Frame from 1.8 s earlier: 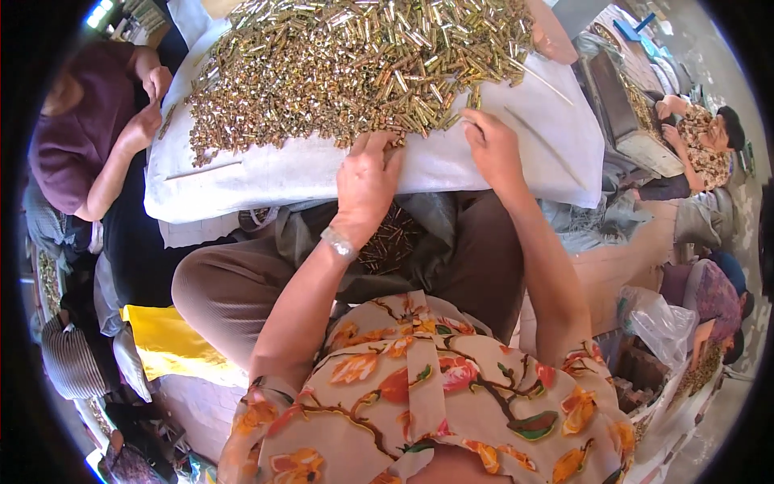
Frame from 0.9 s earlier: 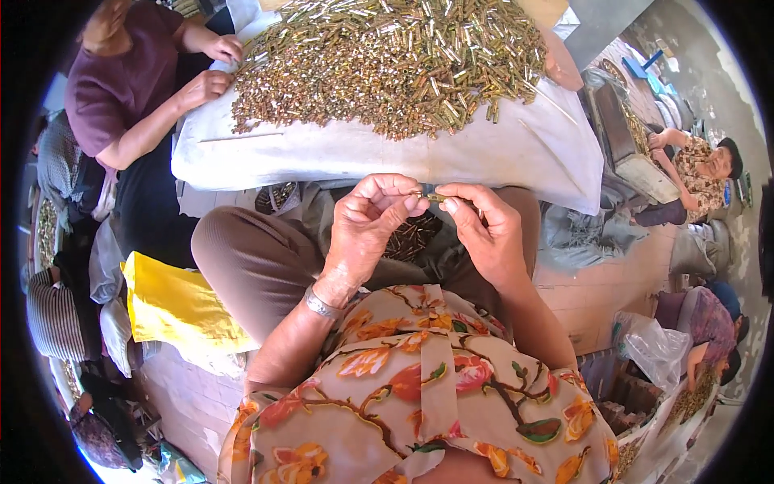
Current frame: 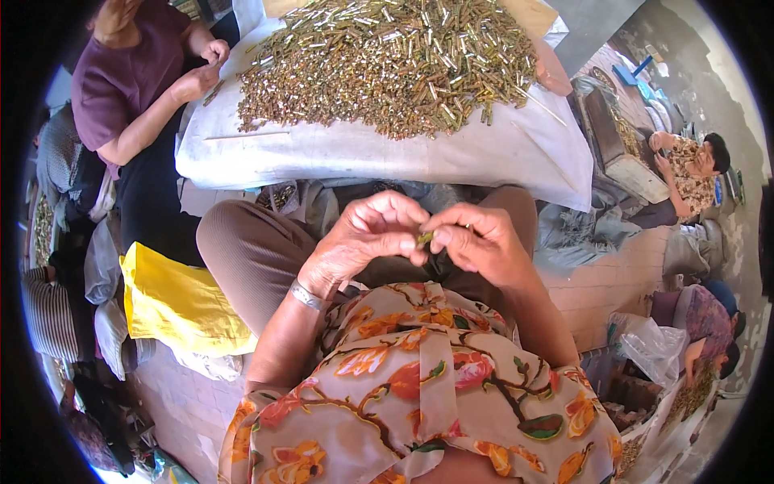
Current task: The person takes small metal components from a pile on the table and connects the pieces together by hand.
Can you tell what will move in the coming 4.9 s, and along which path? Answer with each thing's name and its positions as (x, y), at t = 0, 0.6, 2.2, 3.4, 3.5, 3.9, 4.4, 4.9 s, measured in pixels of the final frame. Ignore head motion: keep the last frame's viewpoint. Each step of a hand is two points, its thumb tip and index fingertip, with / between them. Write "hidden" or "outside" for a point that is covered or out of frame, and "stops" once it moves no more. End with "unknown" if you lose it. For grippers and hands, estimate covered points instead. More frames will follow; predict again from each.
brass-colored metal sleeve: hidden (470, 129) (422, 215) hidden hidden hidden hidden hidden
brass-colored metal sleeve: hidden hidden hidden (433, 128) (439, 143) (438, 185) (433, 197) (421, 230)
left hand: (413, 239)/(419, 218) (429, 143)/(435, 135) (399, 216)/(401, 196) (394, 141)/(393, 132) (394, 143)/(392, 132) (397, 191)/(404, 185) (408, 205)/(412, 196) (411, 231)/(416, 214)
right hand: (442, 233)/(428, 230) (464, 134)/(463, 131) (442, 209)/(433, 201) (432, 127)/(435, 119) (441, 139)/(440, 131) (446, 189)/(447, 176) (443, 203)/(443, 190) (440, 219)/(429, 213)

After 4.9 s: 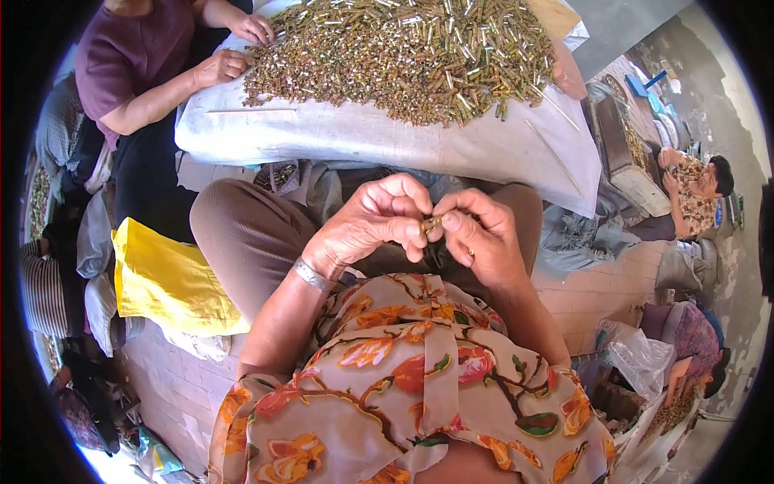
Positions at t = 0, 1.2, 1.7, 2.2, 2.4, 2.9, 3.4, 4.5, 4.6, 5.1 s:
brass-colored metal sleeve: hidden (461, 140) (464, 173) (447, 188) (445, 191) (443, 192) (436, 202) (424, 192) stops
small metal cone nut: hidden hidden (428, 167) (426, 187) (424, 188) (427, 191) hidden hidden hidden hidden
left hand: (421, 224)/(427, 206) (413, 132)/(419, 124) (419, 169)/(425, 161) (420, 197)/(414, 174) (420, 200)/(412, 175) (423, 201)/(415, 178) (417, 207)/(423, 179) (403, 187)/(412, 187) (405, 188)/(415, 187) (408, 183)/(414, 184)
right hand: (453, 214)/(440, 206) (464, 149)/(460, 137) (468, 178)/(467, 164) (453, 198)/(454, 183) (454, 199)/(452, 182) (453, 204)/(454, 187) (455, 198)/(447, 188) (442, 187)/(430, 192) stops

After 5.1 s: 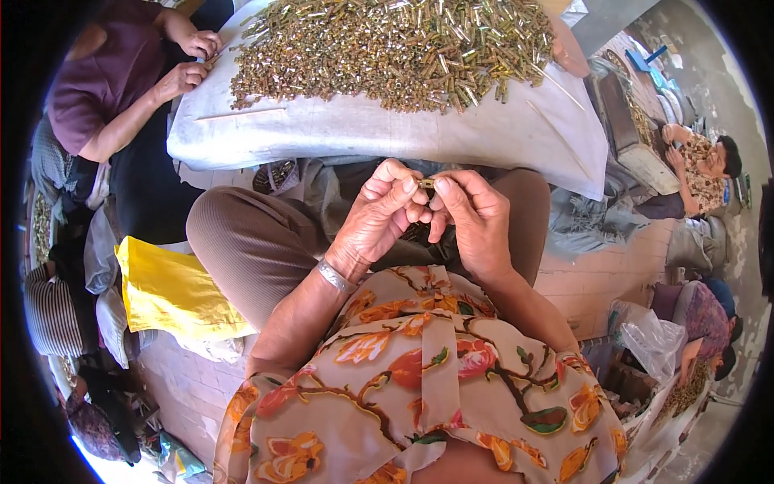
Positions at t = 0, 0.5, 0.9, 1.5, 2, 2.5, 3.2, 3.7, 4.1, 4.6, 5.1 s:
brass-colored metal sleeve: (426, 183) (416, 177) (420, 179) (414, 180) (407, 185) (405, 186) hidden hidden hidden hidden hidden
brass-colored metal sleeve: hidden hidden hidden hidden hidden hidden hidden (472, 100) (484, 115) (463, 144) (443, 171)
small metal cone nut: hidden hidden hidden hidden hidden hidden hidden hidden hidden (440, 142) (427, 172)
left hand: (405, 178)/(412, 179) (394, 172)/(403, 174) (401, 173)/(407, 178) (393, 176)/(395, 182) (385, 183)/(400, 179) (384, 183)/(397, 183) (413, 174)/(425, 170) (436, 119)/(433, 109) (445, 114)/(437, 107) (433, 147)/(433, 142) (418, 179)/(418, 169)
right hand: (442, 183)/(432, 184) (433, 177)/(421, 182) (435, 181)/(426, 177) (430, 182)/(419, 181) (426, 180)/(413, 189) (423, 179)/(410, 192) (457, 175)/(443, 182) (468, 100)/(473, 96) (483, 117)/(485, 110) (467, 150)/(463, 140) (453, 177)/(449, 163)

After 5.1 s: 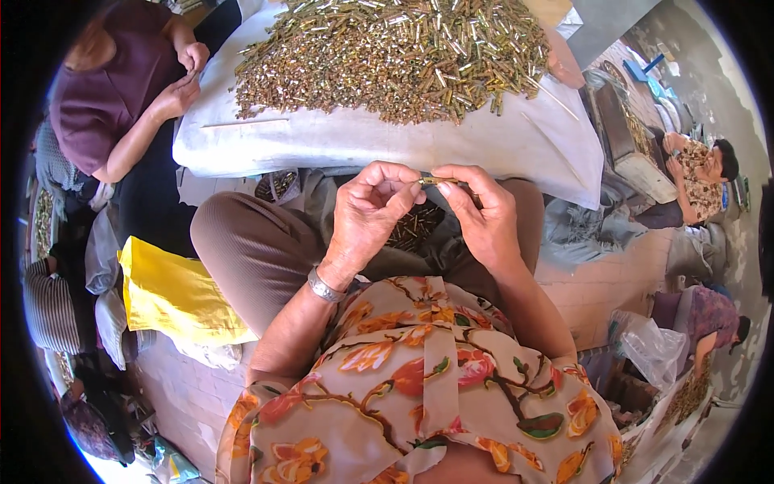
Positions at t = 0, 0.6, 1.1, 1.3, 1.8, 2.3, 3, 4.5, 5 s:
brass-colored metal sleeve: (438, 180) (423, 229) (459, 194) hidden hidden hidden hidden hidden hidden
brass-colored metal sleeve: hidden hidden hidden hidden (449, 111) (427, 183) (420, 196) hidden hidden
brass-colored metal sleeve: hidden hidden hidden hidden hidden hidden hidden (457, 117) (428, 183)
left hand: (413, 188)/(414, 179) (409, 234)/(415, 220) (407, 162)/(408, 158) (379, 114)/(374, 108) (372, 125)/(369, 116) (400, 189)/(403, 171) (403, 202)/(400, 183) (394, 126)/(390, 119) (391, 183)/(400, 175)
right hand: (447, 186)/(443, 173) (439, 226)/(427, 220) (461, 164)/(452, 181) (464, 115)/(459, 121) (457, 115)/(456, 109) (444, 189)/(439, 177) (440, 201)/(436, 187) (457, 120)/(463, 114) (444, 190)/(438, 181)

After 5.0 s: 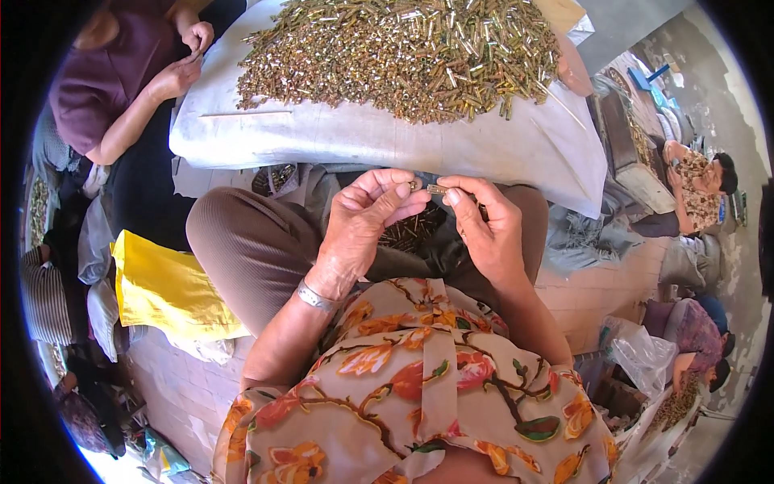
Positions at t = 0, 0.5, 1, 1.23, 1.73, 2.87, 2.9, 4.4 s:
brass-colored metal sleeve: (438, 189) (428, 206) (432, 227) (428, 245) hidden hidden hidden hidden
small metal cone nut: (414, 185) (416, 204) hidden hidden hidden hidden hidden hidden
brass-colored metal sleeve: hidden hidden hidden hidden hidden (457, 169) (455, 170) (416, 214)
left hand: (400, 187)/(409, 178) (406, 208)/(412, 197) (413, 229)/(421, 218) (413, 244)/(419, 240) (410, 125)/(411, 118) (408, 145)/(411, 141) (411, 151)/(415, 147) (413, 189)/(415, 175)
right hand: (454, 197)/(447, 187) (446, 216)/(443, 199) (454, 227)/(443, 216) (445, 237)/(428, 235) (463, 114)/(462, 110) (464, 174)/(457, 163) (463, 176)/(456, 164) (433, 206)/(421, 205)

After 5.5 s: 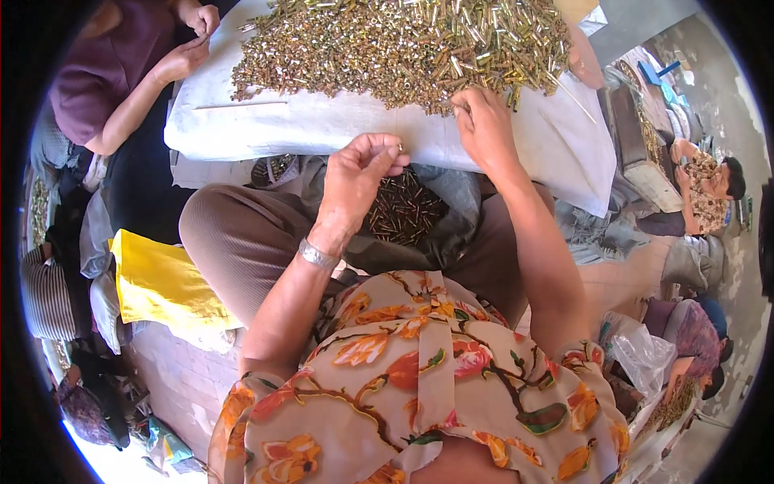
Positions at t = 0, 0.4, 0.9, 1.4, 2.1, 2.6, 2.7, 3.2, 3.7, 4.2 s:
brass-colored metal sleeve: hidden (429, 179) (423, 188) (425, 190) (431, 217) (444, 218) (473, 187) hidden hidden hidden
small metal cone nut: (399, 148) (408, 178) (408, 184) (411, 186) hidden hidden hidden hidden hidden hidden
brass-colored metal sleeve: hidden hidden hidden hidden hidden hidden hidden (496, 102) (448, 149) (460, 190)
small metal cone nut: hidden hidden hidden hidden hidden hidden hidden hidden (423, 151) (446, 181)
left hand: (393, 149)/(397, 143) (401, 184)/(400, 165) (405, 195)/(398, 172) (408, 197)/(399, 174) (407, 216)/(412, 196) (432, 220)/(440, 205) (438, 180)/(441, 172) (414, 115)/(412, 105) (414, 152)/(416, 141) (438, 184)/(441, 170)
right hand: (464, 107)/(462, 100) (446, 188)/(441, 172) (442, 200)/(437, 179) (445, 201)/(440, 181) (453, 218)/(437, 209) (458, 218)/(440, 222) (491, 173)/(470, 182) (495, 104)/(499, 101) (456, 158)/(446, 148) (473, 205)/(473, 188)

